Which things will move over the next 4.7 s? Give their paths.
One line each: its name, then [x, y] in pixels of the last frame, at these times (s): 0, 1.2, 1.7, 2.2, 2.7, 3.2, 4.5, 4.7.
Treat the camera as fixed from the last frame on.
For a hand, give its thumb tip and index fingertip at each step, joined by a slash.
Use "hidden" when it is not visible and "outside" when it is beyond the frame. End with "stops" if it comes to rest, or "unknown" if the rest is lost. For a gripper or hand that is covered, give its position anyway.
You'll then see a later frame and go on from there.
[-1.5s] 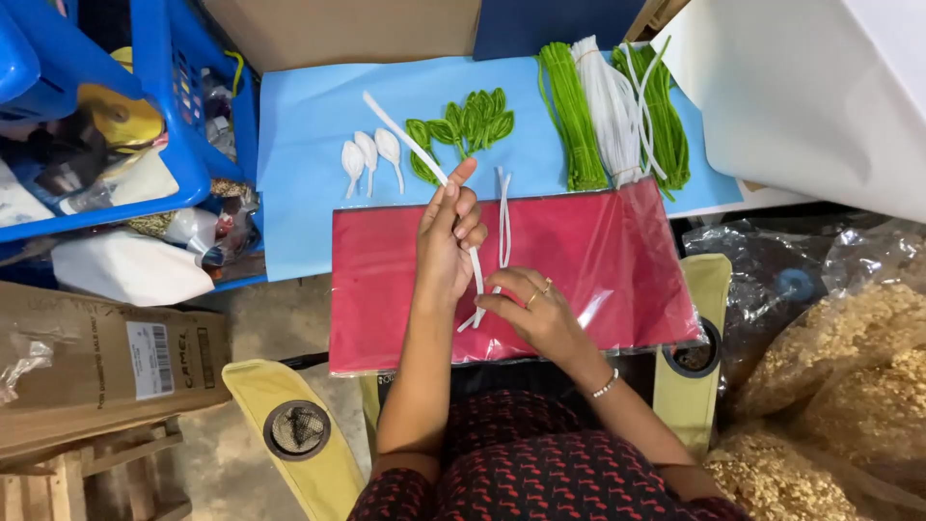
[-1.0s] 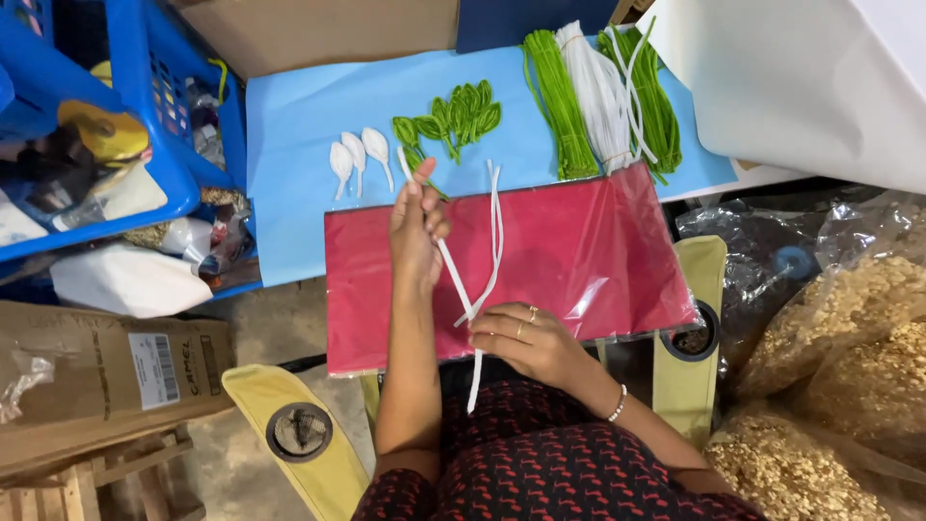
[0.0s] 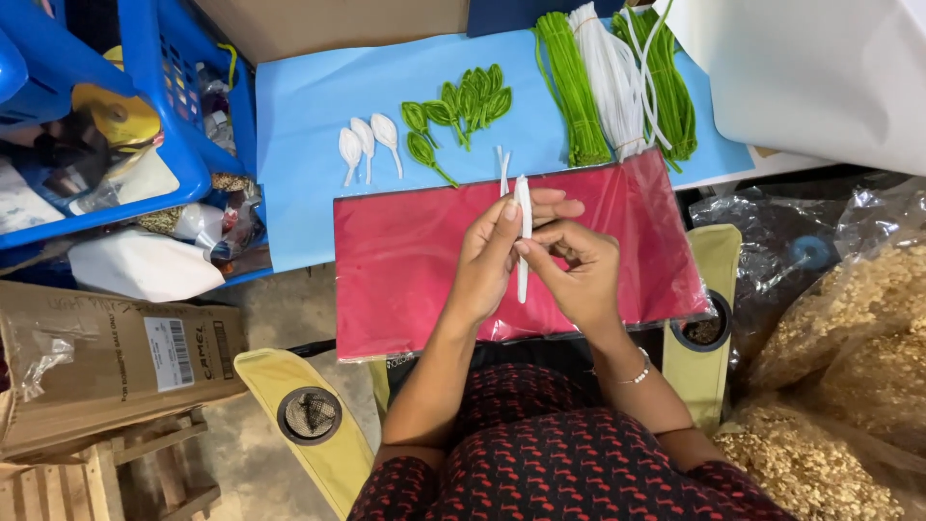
white pipe cleaner: [524, 236] [513, 225] [508, 181] [523, 177] [524, 177] [529, 211] [515, 219] [515, 216]
left hand: [518, 202]/[556, 185] [511, 180]/[549, 174] [491, 127]/[520, 130] [517, 127]/[550, 129] [519, 144]/[550, 147] [515, 164]/[543, 169] [496, 173]/[523, 175] [496, 171]/[521, 174]
right hand: [515, 239]/[518, 239] [512, 248]/[515, 246] [539, 246]/[523, 232] [535, 238]/[558, 196] [525, 231]/[533, 206] [538, 251]/[541, 232] [536, 258]/[533, 241] [534, 256]/[531, 241]

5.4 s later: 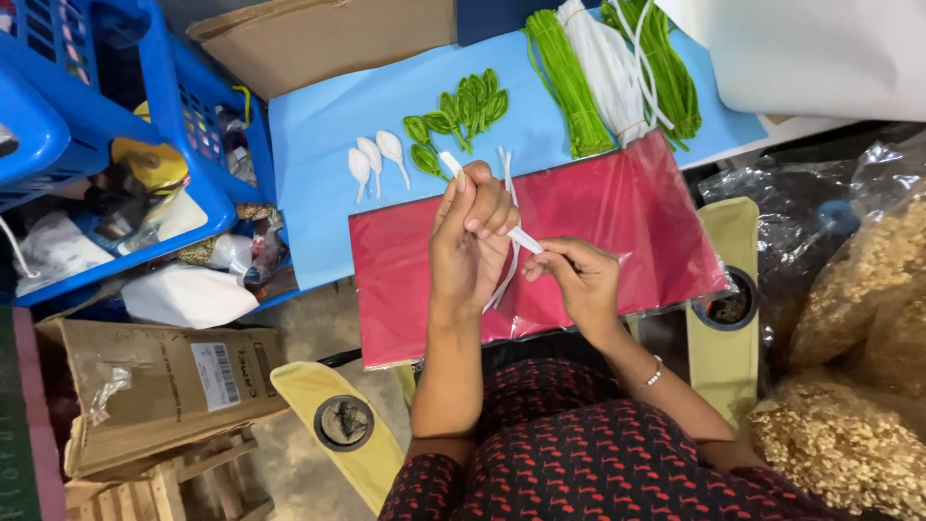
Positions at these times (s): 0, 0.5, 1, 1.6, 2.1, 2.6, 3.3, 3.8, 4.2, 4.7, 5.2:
white pipe cleaner: [501, 217] [501, 219] [502, 220] [499, 222] [533, 271] [518, 269] [511, 273] [517, 261] [522, 239] [523, 238] [525, 256]
left hand: [465, 178]/[487, 177] [467, 180]/[490, 177] [465, 179]/[488, 178] [459, 174]/[479, 164] [523, 218]/[537, 210] [504, 252]/[513, 235] [500, 248]/[509, 233] [515, 244]/[518, 230] [513, 236]/[517, 223] [520, 240]/[521, 227] [516, 235]/[515, 221]
right hand: [535, 252]/[532, 245] [537, 254]/[533, 246] [540, 267]/[550, 235] [522, 271]/[520, 249] [544, 289]/[530, 287] [528, 283]/[524, 289] [526, 303]/[514, 299] [528, 290]/[523, 290] [528, 258]/[535, 246] [528, 251]/[536, 241] [540, 245]/[547, 240]

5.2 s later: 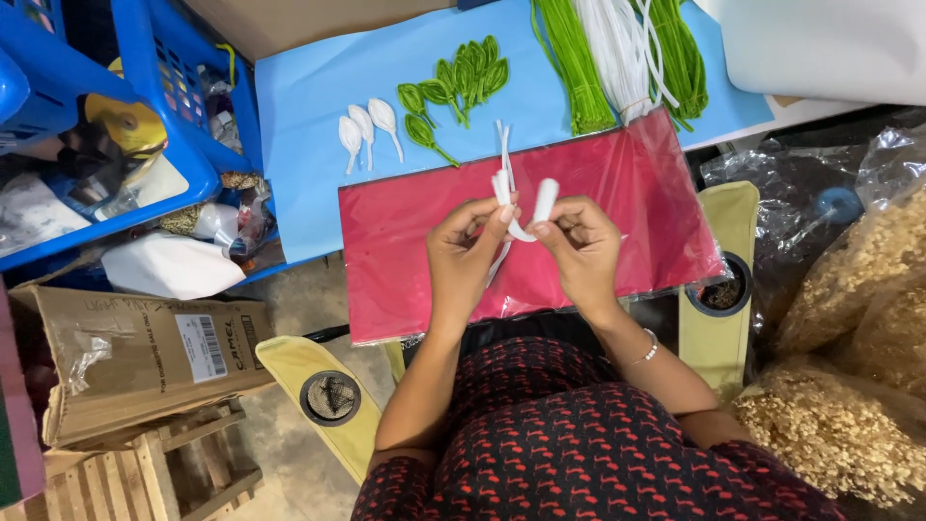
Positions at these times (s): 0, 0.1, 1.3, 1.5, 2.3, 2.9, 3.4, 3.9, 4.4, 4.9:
white pipe cleaner: [521, 233] [522, 231] [513, 160] [504, 169] [532, 175] [527, 180] [540, 179] [538, 186] [499, 194] [499, 189]
left hand: [512, 210]/[511, 196] [509, 209]/[507, 194] [491, 136]/[502, 115] [489, 134]/[504, 118] [528, 146]/[528, 125] [507, 135]/[520, 118] [528, 146]/[540, 126] [521, 150]/[534, 138] [462, 132]/[475, 137] [459, 132]/[473, 137]
right hand: [537, 221]/[544, 217] [534, 230]/[540, 228] [552, 209]/[537, 188] [540, 225]/[521, 224] [529, 191]/[534, 173] [532, 204]/[531, 192] [550, 198]/[550, 194] [547, 209]/[548, 204] [532, 270]/[539, 246] [530, 238]/[535, 232]

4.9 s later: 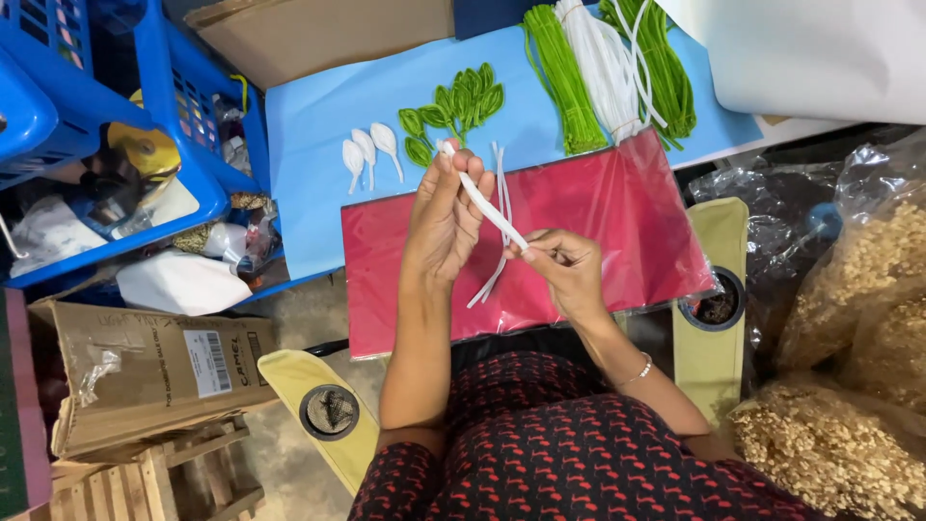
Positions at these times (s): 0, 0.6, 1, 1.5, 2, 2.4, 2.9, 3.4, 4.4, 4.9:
white pipe cleaner: [488, 207] [498, 204] [501, 197] [536, 239] [547, 221] [544, 224] [517, 200] [514, 194] [505, 179] [500, 182]
left hand: [447, 154]/[461, 159] [474, 161]/[485, 152] [465, 144]/[480, 131] [548, 190]/[556, 179] [540, 179]/[554, 162] [550, 198]/[559, 182] [518, 166]/[526, 148] [508, 163]/[516, 145] [505, 181]/[517, 159] [509, 183]/[520, 170]
right hand: [520, 253]/[524, 247] [533, 254]/[537, 247] [544, 248]/[548, 240] [552, 227]/[534, 224] [546, 220]/[547, 219] [543, 219]/[544, 217] [558, 213]/[552, 204] [516, 217]/[510, 215] [509, 196]/[511, 187] [504, 198]/[507, 197]

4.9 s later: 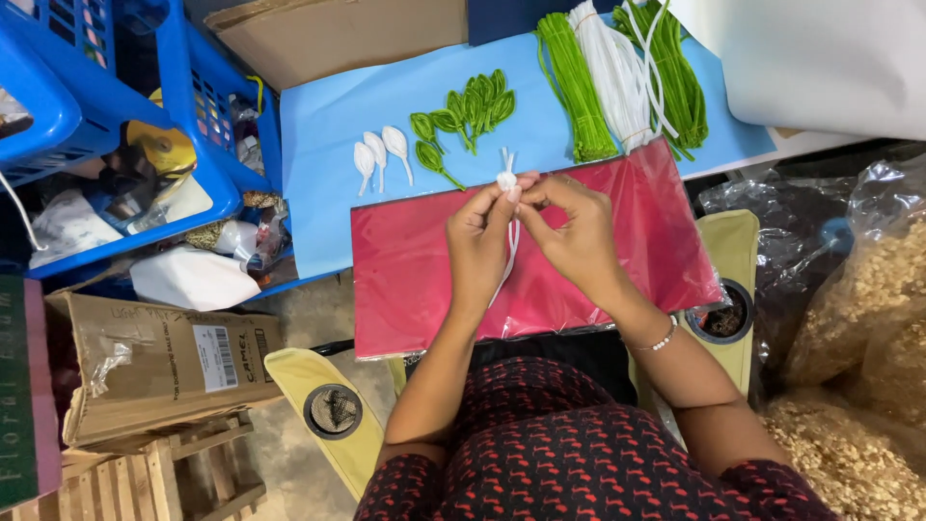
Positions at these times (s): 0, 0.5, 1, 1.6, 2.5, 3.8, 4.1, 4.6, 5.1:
white pipe cleaner: [509, 188] [514, 204] [517, 206] [529, 227] [521, 241] [524, 247] [497, 243] [447, 254] [461, 264]
white pipe cleaner: [514, 236] [514, 236] [514, 236] [514, 236] [514, 236] [514, 236] [514, 236] [514, 236] [526, 209]
left hand: [519, 189]/[530, 177] [517, 199]/[540, 196] [511, 188]/[535, 186] [525, 242]/[532, 242] [529, 253]/[539, 252] [532, 274]/[543, 269] [504, 261]/[519, 248] [448, 260]/[460, 243] [464, 257]/[473, 256]
right hand: [514, 204]/[516, 203] [519, 214]/[521, 216] [519, 219]/[514, 215] [539, 228]/[543, 227] [515, 253]/[520, 229] [520, 251]/[513, 234] [486, 237]/[477, 220] [500, 279]/[492, 276] [521, 266]/[505, 257]

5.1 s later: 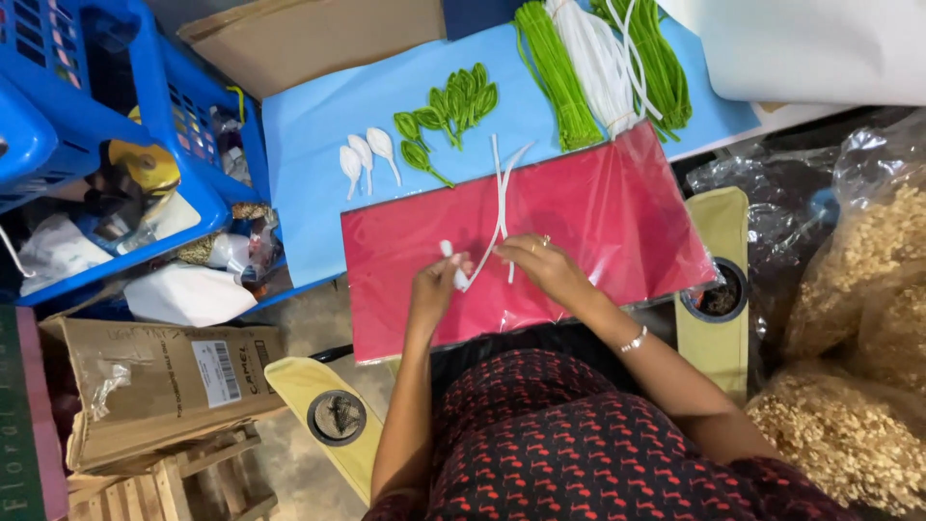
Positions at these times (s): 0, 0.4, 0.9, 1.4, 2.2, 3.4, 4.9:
white pipe cleaner: [454, 265] [461, 219] [486, 211] [511, 219] [491, 199] [493, 202] [463, 183]
white pipe cleaner: [502, 211] [460, 237] [506, 316] [500, 338] [500, 308] [496, 320] [480, 295]
left hand: [456, 258]/[466, 256] [460, 215]/[473, 208] [494, 218]/[510, 208] [526, 237]/[539, 244] [524, 220]/[521, 183] [519, 225]/[529, 206] [478, 184]/[487, 182]
right hand: [514, 263]/[497, 255] [521, 298]/[508, 294] [540, 243]/[538, 242] [530, 232]/[522, 205] [526, 211]/[525, 196] [529, 208]/[538, 191] [495, 259]/[501, 239]

